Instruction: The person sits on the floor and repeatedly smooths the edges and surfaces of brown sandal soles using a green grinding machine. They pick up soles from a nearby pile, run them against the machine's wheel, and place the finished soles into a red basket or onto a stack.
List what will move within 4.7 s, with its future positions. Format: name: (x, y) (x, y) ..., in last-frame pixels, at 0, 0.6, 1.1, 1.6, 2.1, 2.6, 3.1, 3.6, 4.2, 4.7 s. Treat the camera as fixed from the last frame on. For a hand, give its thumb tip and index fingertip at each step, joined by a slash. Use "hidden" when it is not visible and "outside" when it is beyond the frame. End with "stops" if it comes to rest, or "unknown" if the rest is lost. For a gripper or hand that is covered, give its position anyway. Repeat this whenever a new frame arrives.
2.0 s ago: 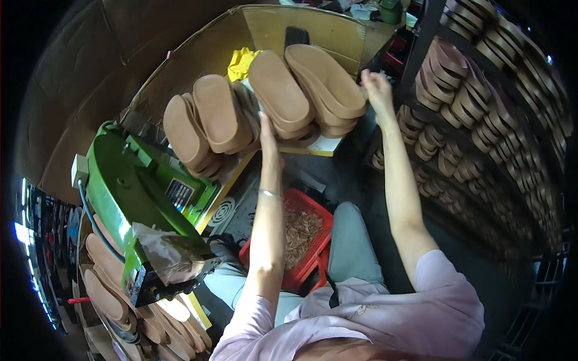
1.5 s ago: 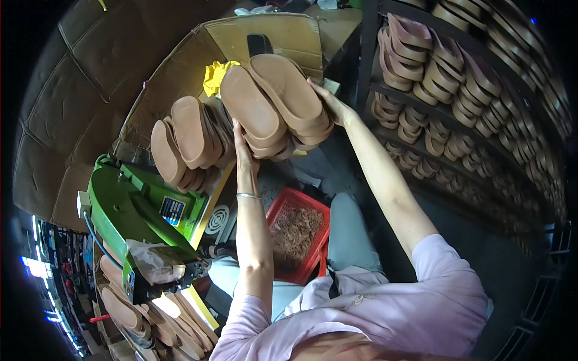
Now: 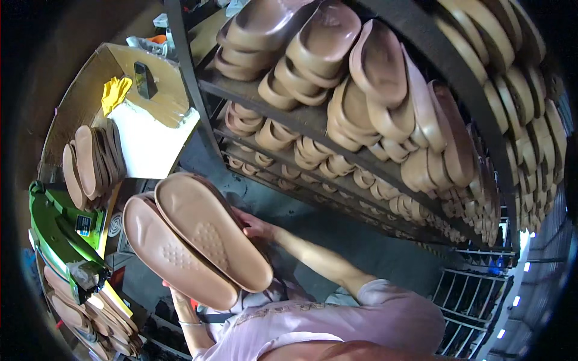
double stack of brown sandal soles: (197, 239) (236, 206) (250, 225) (253, 205) (254, 196) (262, 170) (256, 165) (206, 183) hidden hidden
double stack of brown sandal soles: (91, 164) (91, 164) (91, 164) (91, 164) (91, 164) (91, 164) (91, 164) (91, 164) (94, 165) (126, 176)
brown sandal sole: (86, 160) (86, 160) hidden hidden hidden hidden hidden hidden (78, 174) (105, 188)
left hand: (165, 274)/(175, 260) (198, 237)/(208, 221) (227, 245)/(227, 233) (235, 210)/(233, 204) (237, 194)/(233, 184) (246, 154)/(244, 146) (235, 161)/(233, 159) (150, 247)/(148, 243) (70, 184)/(80, 175) (109, 207)/(118, 196)
right hand: (244, 232)/(221, 205) (278, 204)/(262, 187) (288, 217)/(277, 211) (278, 205)/(278, 207) (279, 202)/(280, 204) (274, 166)/(275, 162) (268, 164)/(268, 159) (209, 205)/(202, 198) (102, 129)/(115, 127) (139, 146)/(141, 144)

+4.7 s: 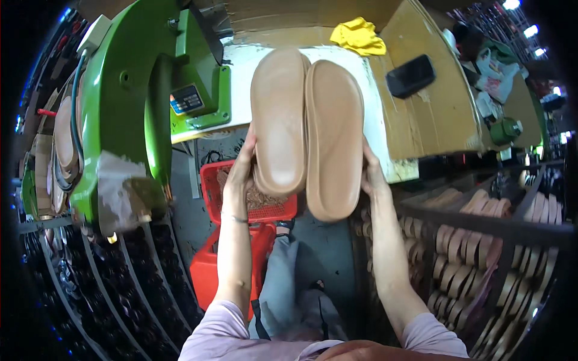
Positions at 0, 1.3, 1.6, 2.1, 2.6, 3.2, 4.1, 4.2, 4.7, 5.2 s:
double stack of brown sandal soles: (307, 134) (342, 271) (347, 276) (365, 249) hidden hidden hidden hidden hidden hidden
brown sandal sole: (278, 120) (343, 264) (352, 276) hidden hidden hidden hidden hidden hidden hidden
brown sandal sole: hidden hidden hidden hidden hidden (129, 82) (129, 82) (129, 82) (129, 85) (186, 225)
left hand: (250, 134)/(263, 129) (332, 267)/(335, 253) (347, 270)/(351, 255) (369, 235)/(370, 233) (302, 302)/(301, 299) (296, 329)/(291, 321) (190, 273)/(192, 273) (189, 275)/(190, 276) (127, 103)/(137, 104) (187, 236)/(187, 221)
right hand: (365, 139)/(352, 128) (356, 285)/(351, 280) (367, 279)/(364, 274) (377, 262)/(377, 259) (325, 285)/(324, 282) unknown

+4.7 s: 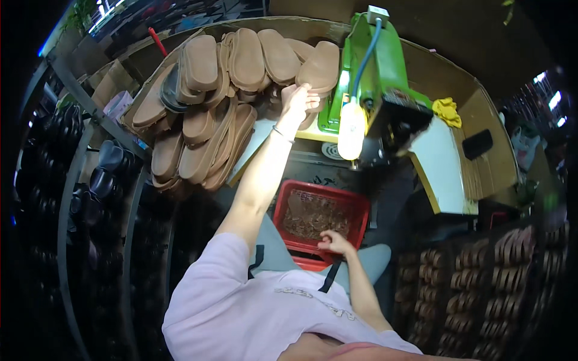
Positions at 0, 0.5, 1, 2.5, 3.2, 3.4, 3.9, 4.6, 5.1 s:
brown sandal sole: (319, 69) (312, 218) (354, 221) (327, 230) (344, 228) (361, 225) (368, 198) (331, 210) (354, 231)
left hand: (310, 81)/(312, 89) (306, 230)/(306, 216) (339, 208)/(334, 193) (322, 208)/(308, 183) (340, 195)/(340, 197) (341, 199)/(340, 189) (330, 190)/(331, 183) (305, 230)/(312, 213) (340, 208)/(341, 193)
right hand: (319, 246)/(321, 235) (329, 239)/(333, 227) (373, 260)/(371, 255) (333, 262)/(340, 241) (335, 280)/(338, 270) (377, 274)/(381, 267) (421, 207)/(426, 201) (354, 187)/(368, 171) (359, 285)/(363, 275)

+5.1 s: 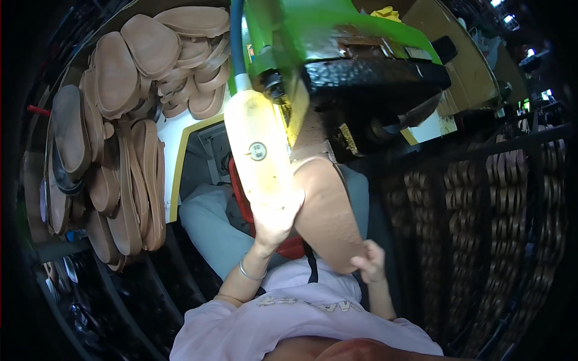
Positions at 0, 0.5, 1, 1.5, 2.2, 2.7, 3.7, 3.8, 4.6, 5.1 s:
brown sandal sole: (325, 215) (359, 177) (270, 203) (309, 192) (263, 207) (313, 180) (297, 219) (301, 217) (303, 207) (327, 213)
left hand: (296, 196)/(289, 176) (303, 186)/(297, 168) (205, 207)/(202, 193) (263, 202)/(254, 192) (198, 203)/(199, 192) (282, 183)/(271, 173) (290, 238)/(278, 212) (301, 227)/(286, 196) (273, 198)/(264, 180) (306, 184)/(299, 169)
right hand: (354, 259)/(354, 243) (423, 143)/(419, 130) (344, 159)/(343, 139) (379, 135)/(378, 124) (333, 171)/(333, 148) (377, 151)/(378, 137) (298, 183)/(315, 159) (308, 185)/(329, 168) (306, 206)/(315, 180) (329, 264)/(327, 256)

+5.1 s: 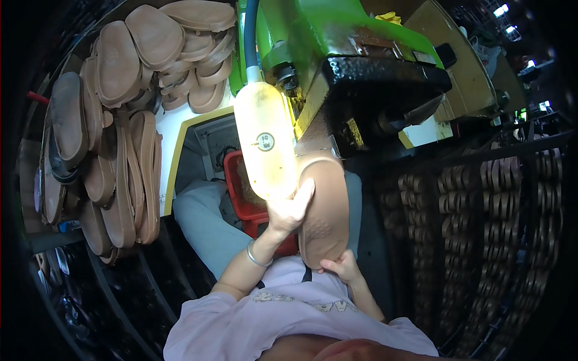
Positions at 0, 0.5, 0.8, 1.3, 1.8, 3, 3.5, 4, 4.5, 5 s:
brown sandal sole: (322, 212) (313, 205) (317, 205) (321, 207) (314, 218) (318, 217) (333, 193) (308, 184) (313, 184) (316, 181)
left hand: (303, 183)/(297, 167) (275, 194)/(262, 167) (293, 200)/(272, 168) (313, 177)/(299, 172) (285, 181)/(277, 170) (304, 186)/(298, 186) (282, 191)/(274, 164) (253, 197)/(241, 173) (255, 204)/(249, 184) (289, 224)/(299, 207)
right hand: (323, 263)/(320, 255) (350, 238)/(348, 231) (346, 236)/(345, 228) (321, 260)/(317, 250) (336, 272)/(333, 258) (322, 279)/(316, 268) (389, 207)/(386, 201) (374, 182)/(376, 170) (372, 182)/(379, 168) (343, 180)/(347, 157)

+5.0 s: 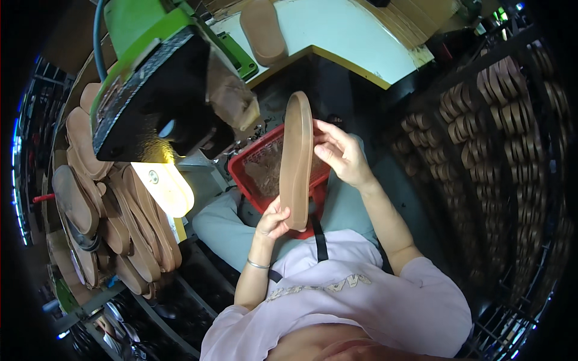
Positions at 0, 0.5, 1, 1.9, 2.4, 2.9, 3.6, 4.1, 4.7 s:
brown sandal sole: (296, 161) (303, 152) (311, 178) (264, 181) (231, 201) (242, 192) (260, 179) (242, 195) (270, 191)
left hand: (288, 210)/(296, 189) (293, 202)/(302, 182) (259, 179)/(248, 167) (212, 198)/(208, 203) (194, 235)/(188, 238) (183, 209)/(181, 203) (244, 171)/(219, 165) (215, 194)/(216, 187) (245, 190)/(243, 190)
right hand: (318, 151)/(314, 125) (320, 167)/(324, 139) (366, 178)/(373, 159) (329, 102)/(329, 87) (282, 151)/(287, 135) (302, 123)/(308, 116) (318, 111)/(321, 102) (277, 175)/(282, 146) (310, 175)/(319, 137)

